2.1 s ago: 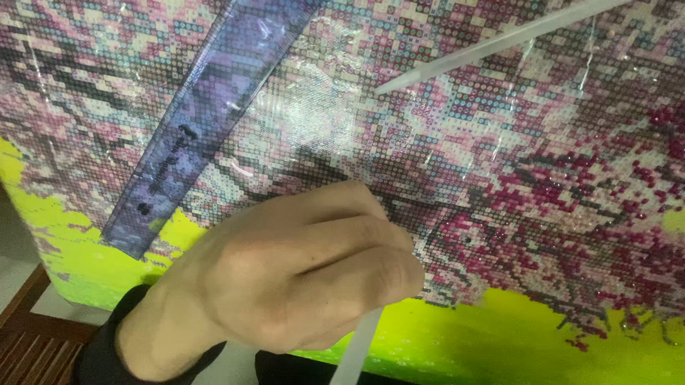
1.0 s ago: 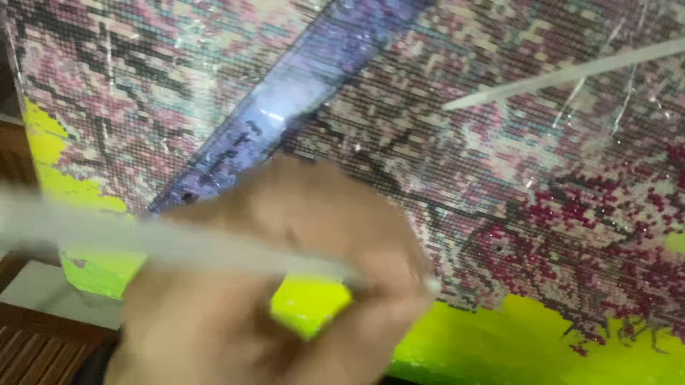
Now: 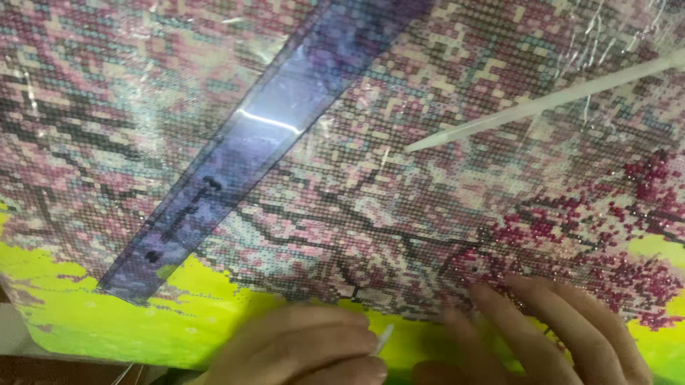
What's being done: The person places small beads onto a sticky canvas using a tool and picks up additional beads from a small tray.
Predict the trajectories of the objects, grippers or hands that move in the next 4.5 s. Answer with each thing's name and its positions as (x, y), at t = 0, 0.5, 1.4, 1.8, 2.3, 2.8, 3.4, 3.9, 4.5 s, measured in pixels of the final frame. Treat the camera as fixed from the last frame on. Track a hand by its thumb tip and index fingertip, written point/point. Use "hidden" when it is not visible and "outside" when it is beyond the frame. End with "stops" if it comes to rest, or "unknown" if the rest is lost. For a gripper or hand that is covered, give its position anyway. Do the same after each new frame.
translucent white applicator pen: (380, 344) (373, 381) outside outside (281, 375) outside outside outside outside
left hand: outside/(385, 354) (405, 313)/(424, 326) (412, 349)/(424, 329) (418, 352)/(421, 338) (398, 371)/(399, 354) outside outside outside/(447, 364) (430, 380)/(448, 357)
right hand: (427, 352)/(444, 299) (416, 358)/(450, 296) outside/(445, 309) outside/(439, 308) outside/(469, 332) outside (634, 313)/(658, 280) unknown

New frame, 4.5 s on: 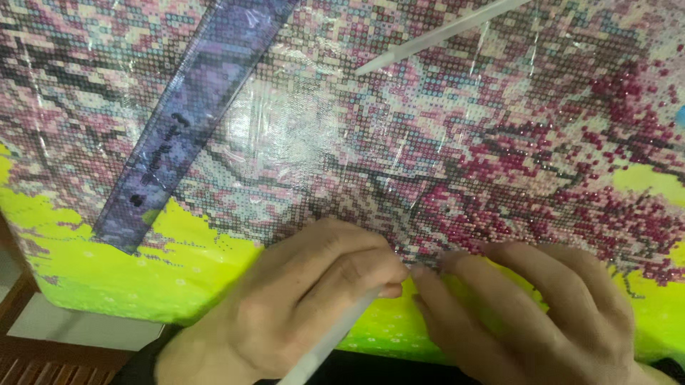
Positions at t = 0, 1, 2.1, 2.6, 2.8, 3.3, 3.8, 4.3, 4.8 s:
translucent white applicator pen: (332, 338) (281, 285) (287, 295) (286, 297) (284, 296) (280, 296) stops
left hand: (379, 293)/(402, 278) (367, 268)/(388, 258) (363, 262)/(387, 257) (361, 261)/(387, 258) (358, 260)/(388, 257) stops
right hand: (427, 275)/(418, 274) (402, 296)/(407, 272) (390, 308)/(401, 281) (398, 293)/(429, 261) (386, 307)/(413, 257) (403, 322)/(424, 291) (387, 318)/(425, 269) (395, 317)/(417, 278) (387, 312)/(417, 269)

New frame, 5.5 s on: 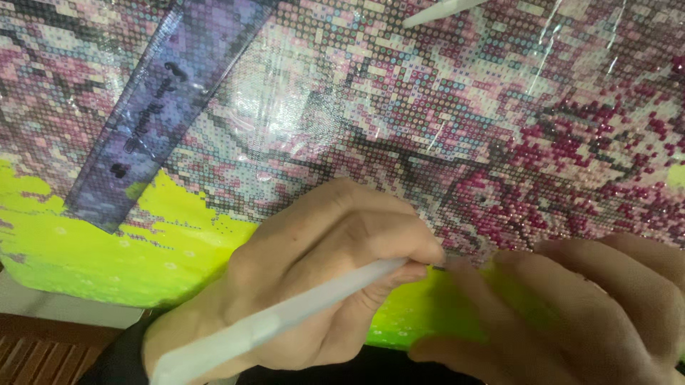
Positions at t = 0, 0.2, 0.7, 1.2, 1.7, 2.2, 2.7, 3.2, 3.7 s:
translucent white applicator pen: (302, 307) (301, 306) (306, 304) (310, 305) (314, 300) (306, 293) (309, 291) (305, 293) (298, 306)
left hand: (402, 258)/(433, 250) (404, 257)/(432, 251) (402, 259)/(432, 255) (403, 259)/(434, 254) (405, 262)/(433, 254) (410, 261)/(436, 249) (410, 262)/(431, 254) (418, 260)/(437, 248) (409, 256)/(436, 249)
right hand: (426, 337)/(444, 288) (415, 311)/(451, 266) (408, 329)/(444, 285) (443, 245)/(451, 246) (441, 244)/(449, 248) (494, 247)/(502, 267) (520, 296)/(529, 329) (466, 276)/(462, 251) (482, 317)/(477, 272)

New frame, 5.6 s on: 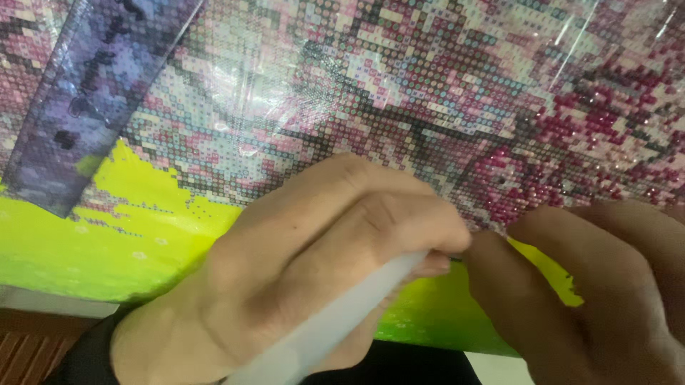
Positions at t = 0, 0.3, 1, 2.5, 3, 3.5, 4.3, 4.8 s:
translucent white applicator pen: (337, 319) (331, 317) (287, 319) (334, 330) (369, 319) (347, 329) (448, 346) (433, 342)
left hand: (392, 255)/(421, 239) (392, 269)/(421, 245) (406, 248)/(442, 235) (405, 262)/(420, 252) (401, 265)/(407, 251) (425, 274)/(431, 261) unknown

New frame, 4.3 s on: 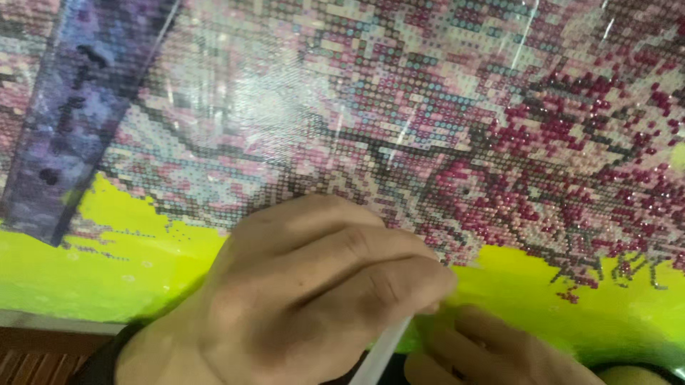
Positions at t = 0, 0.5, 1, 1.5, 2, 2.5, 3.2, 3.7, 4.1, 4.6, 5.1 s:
translucent white applicator pen: (381, 353) (390, 349) (395, 352) (396, 352) (395, 370) outside outside outside outside outside outside
right hand: (428, 347)/(429, 359) (434, 345)/(428, 348) (431, 344)/(423, 339) (432, 341)/(423, 335) (413, 358)/(429, 358) (463, 335)/(523, 352) (482, 334)/(584, 358) (478, 334)/(580, 360) (467, 335)/(554, 339) (471, 325)/(561, 328) (471, 322)/(553, 325)

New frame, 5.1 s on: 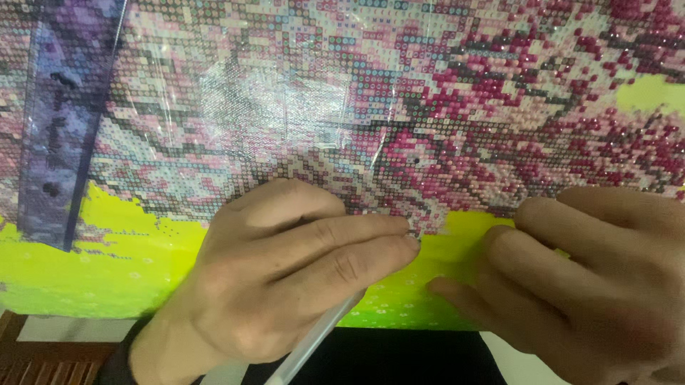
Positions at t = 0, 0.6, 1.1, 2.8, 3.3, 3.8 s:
translucent white applicator pen: (314, 337) (312, 337) (309, 340) (264, 352) (267, 341) (267, 346)
left hand: (377, 261)/(407, 244) (385, 258)/(403, 243) (370, 266)/(404, 242) (327, 266)/(380, 244) (318, 255)/(371, 236) (335, 258)/(370, 239)
right hand: (431, 283)/(506, 278) (431, 289)/(499, 274) (446, 259)/(454, 242) unknown

